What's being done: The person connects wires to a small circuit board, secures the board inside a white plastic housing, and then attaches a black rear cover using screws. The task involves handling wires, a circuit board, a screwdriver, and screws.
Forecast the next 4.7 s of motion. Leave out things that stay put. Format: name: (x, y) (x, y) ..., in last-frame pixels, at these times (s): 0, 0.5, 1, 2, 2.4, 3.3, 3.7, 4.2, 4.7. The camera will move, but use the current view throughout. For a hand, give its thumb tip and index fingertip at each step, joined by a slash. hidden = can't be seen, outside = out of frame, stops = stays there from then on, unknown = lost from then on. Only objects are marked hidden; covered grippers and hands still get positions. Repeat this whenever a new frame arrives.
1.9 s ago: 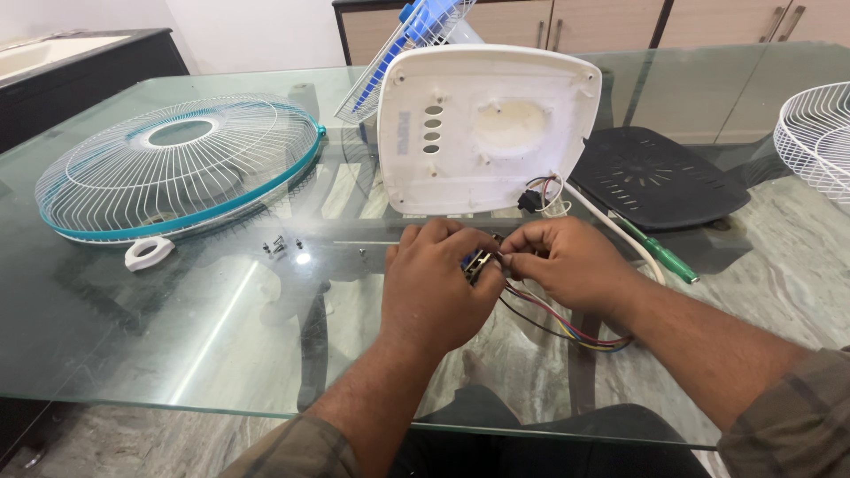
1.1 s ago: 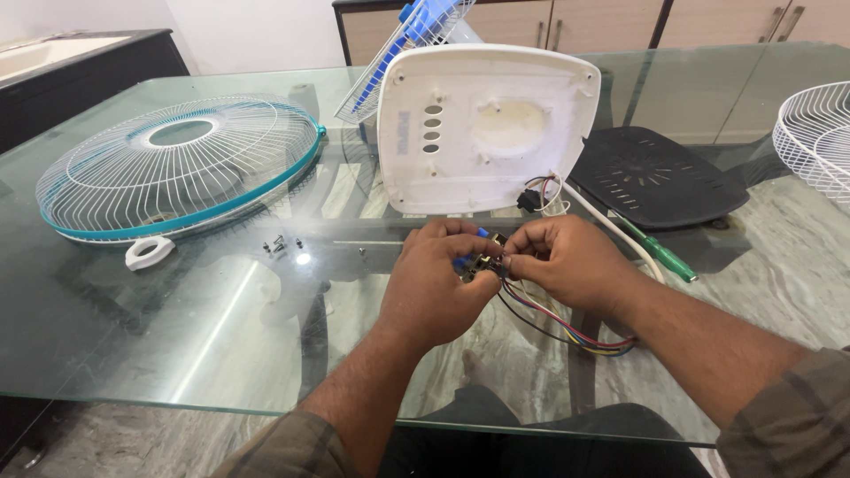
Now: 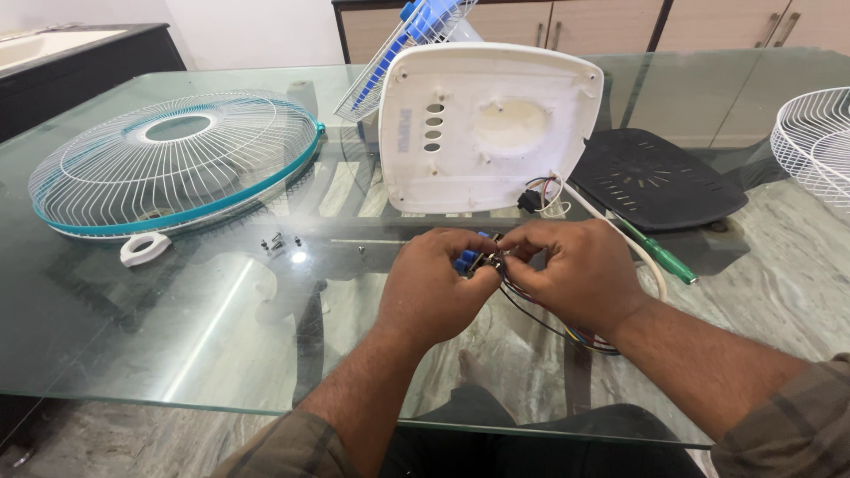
black switch circuit board with blue buttons: (481, 259) (482, 260) (481, 262) (494, 259) (482, 261) (449, 242) (434, 235) (436, 235) (410, 231)
white sleeved cable with colored wires: (655, 268) (655, 269) (655, 272) (646, 329) (615, 320) (615, 320) (615, 320) (571, 303) (567, 271)
small black capacitor: (530, 200) (530, 200) (530, 200) (530, 200) (530, 200) (530, 200) (530, 200) (505, 208) (521, 147)
left hand: (496, 269)/(491, 246) (495, 274)/(491, 252) (493, 274)/(489, 252) (500, 301)/(484, 211) (491, 295)/(481, 216) (467, 272)/(462, 218) (459, 266)/(449, 222) (454, 262)/(449, 219) (427, 241)/(414, 209)
right hand: (505, 263)/(502, 251) (509, 260)/(512, 256) (504, 258)/(504, 255) (537, 240)/(524, 230) (587, 235)/(597, 226) (581, 253)/(594, 227) (543, 244)/(537, 189) (530, 233)/(530, 203) (537, 155)/(553, 155)

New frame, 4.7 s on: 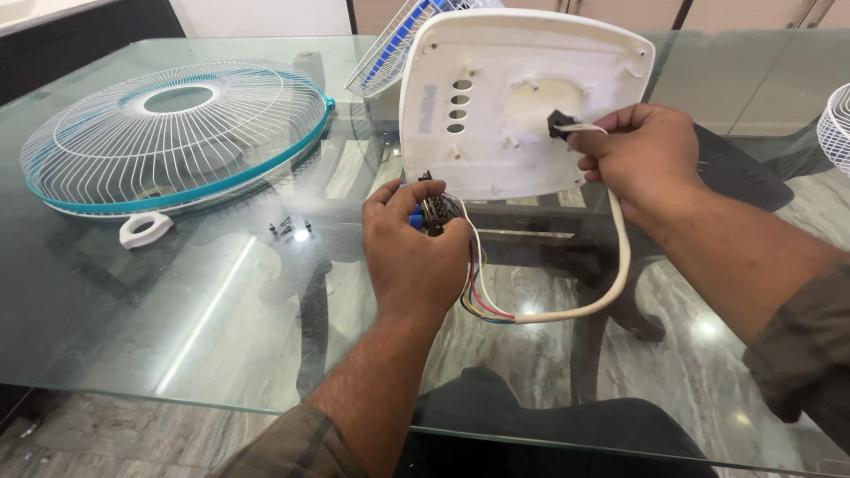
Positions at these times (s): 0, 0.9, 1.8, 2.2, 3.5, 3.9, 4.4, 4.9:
black switch circuit board with blue buttons: (433, 212) (450, 222) (442, 217) (444, 214) (444, 215) (443, 215) (447, 206) (442, 202)
white sleeved cable with colored wires: (623, 266) (603, 231) (590, 257) (604, 263) (594, 252) (615, 206) (614, 185) (606, 172)
small black capacitor: (560, 125) (543, 104) (521, 104) (533, 100) (535, 107) (526, 101) (527, 88) (529, 89)
left hand: (451, 224)/(438, 190) (470, 228)/(461, 207) (460, 226)/(449, 203) (463, 225)/(450, 201) (463, 229)/(452, 205) (464, 225)/(451, 201) (466, 226)/(454, 188) (465, 219)/(448, 171)
right hand: (572, 135)/(588, 135) (571, 101)/(594, 108) (548, 151)/(547, 119) (549, 187)/(548, 131) (551, 175)/(579, 169) (569, 100)/(571, 127) (561, 184)/(564, 85) (593, 176)/(607, 166)

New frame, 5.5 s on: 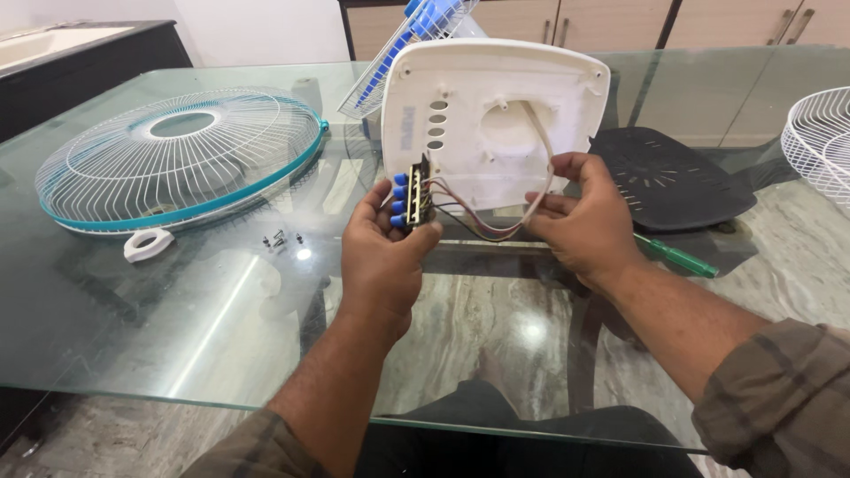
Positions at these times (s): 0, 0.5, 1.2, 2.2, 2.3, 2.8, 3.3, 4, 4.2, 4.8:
black switch circuit board with blue buttons: (414, 197) (440, 147) (437, 185) (447, 135) (447, 136) (443, 133) (442, 130) (439, 125) (437, 130) (439, 133)
white sleeved cable with colored wires: (550, 166) (552, 151) (576, 155) (566, 153) (566, 153) (567, 151) (567, 152) (568, 152) (567, 153) (561, 161)
left hand: (436, 230)/(393, 184) (448, 190)/(433, 153) (445, 200)/(418, 191) (428, 155)/(434, 135) (430, 154)/(433, 136) (434, 148)/(374, 110) (435, 158)/(385, 126) (448, 158)/(396, 132) (449, 159)/(396, 137) (438, 170)/(406, 164)
right hand: (526, 210)/(551, 163) (516, 207)/(528, 173) (541, 188)/(569, 162) (531, 201)/(558, 169) (530, 200)/(557, 169) (520, 201)/(553, 171) (516, 207)/(611, 125) (519, 206)/(585, 143) (524, 203)/(582, 149) (526, 207)/(578, 156)

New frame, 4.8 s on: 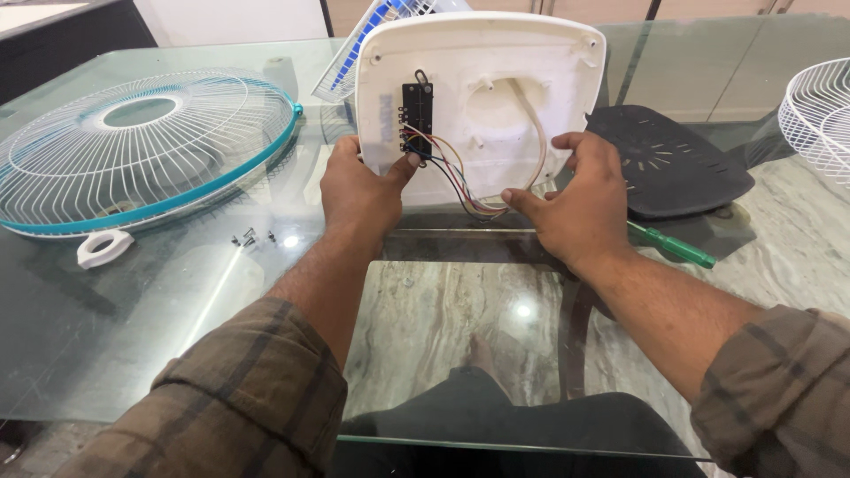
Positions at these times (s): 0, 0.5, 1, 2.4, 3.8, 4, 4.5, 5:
green screwdriver: (668, 243) (668, 243) (668, 243) (593, 225) (502, 253) (484, 254) (455, 242) (456, 239)
small metal screw: (338, 245) (338, 245) (338, 245) (338, 245) hidden hidden (416, 208) (419, 203)
left hand: (416, 159)/(382, 153) (418, 159)/(379, 153) (343, 182)/(314, 157) (216, 259)/(207, 251) (425, 203)/(433, 191) (422, 199)/(436, 196) (405, 189)/(424, 193) (412, 193)/(429, 197)
right hand: (508, 195)/(561, 140) (510, 193)/(559, 148) (516, 192)/(550, 149) (588, 239)/(603, 198) (523, 268)/(521, 251) (506, 261)/(493, 249) (477, 247)/(468, 235) (475, 243)/(467, 230)

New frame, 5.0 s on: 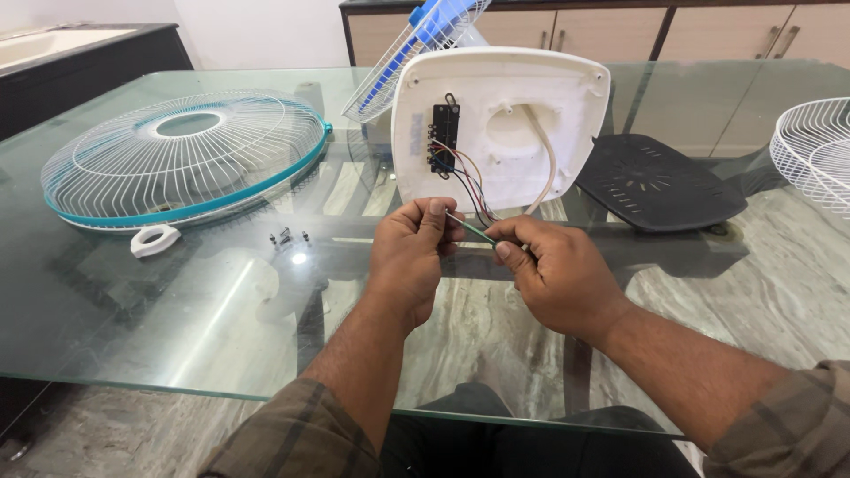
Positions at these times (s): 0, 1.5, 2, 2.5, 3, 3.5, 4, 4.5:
green screwdriver: (486, 238) (493, 237) (496, 234) (505, 224) (570, 210) (500, 229) stops
left hand: (439, 201)/(455, 206) (453, 207)/(466, 219) (446, 204)/(469, 208) (466, 253)/(463, 237) (537, 287)/(513, 276) (447, 213)/(455, 204) (445, 216)/(448, 200) (448, 215)/(458, 210)
right hand: (498, 248)/(491, 236) (508, 244)/(498, 235) (509, 238)/(498, 233) (518, 228)/(510, 227) (576, 199)/(559, 200) (511, 243)/(501, 232) (503, 248)/(497, 236) (504, 247)/(495, 235)

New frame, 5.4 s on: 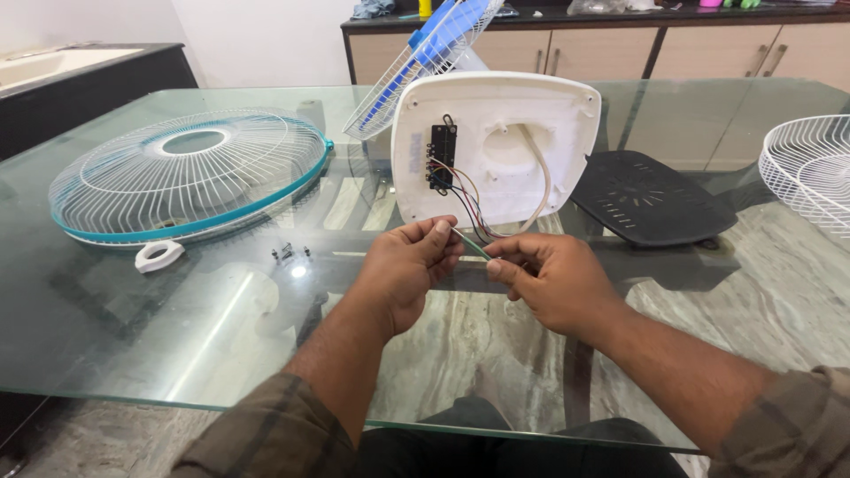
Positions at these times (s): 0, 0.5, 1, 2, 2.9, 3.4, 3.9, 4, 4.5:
left hand: (444, 224)/(456, 224) (456, 198)/(463, 211) (448, 198)/(452, 207) (447, 200)/(452, 207) (440, 200)/(445, 206) (432, 203)/(441, 209) (435, 200)/(446, 208) stops
right hand: (488, 267)/(485, 256) (477, 251)/(465, 252) (464, 244)/(464, 242) (464, 238)/(464, 242) (465, 234)/(458, 239) stops

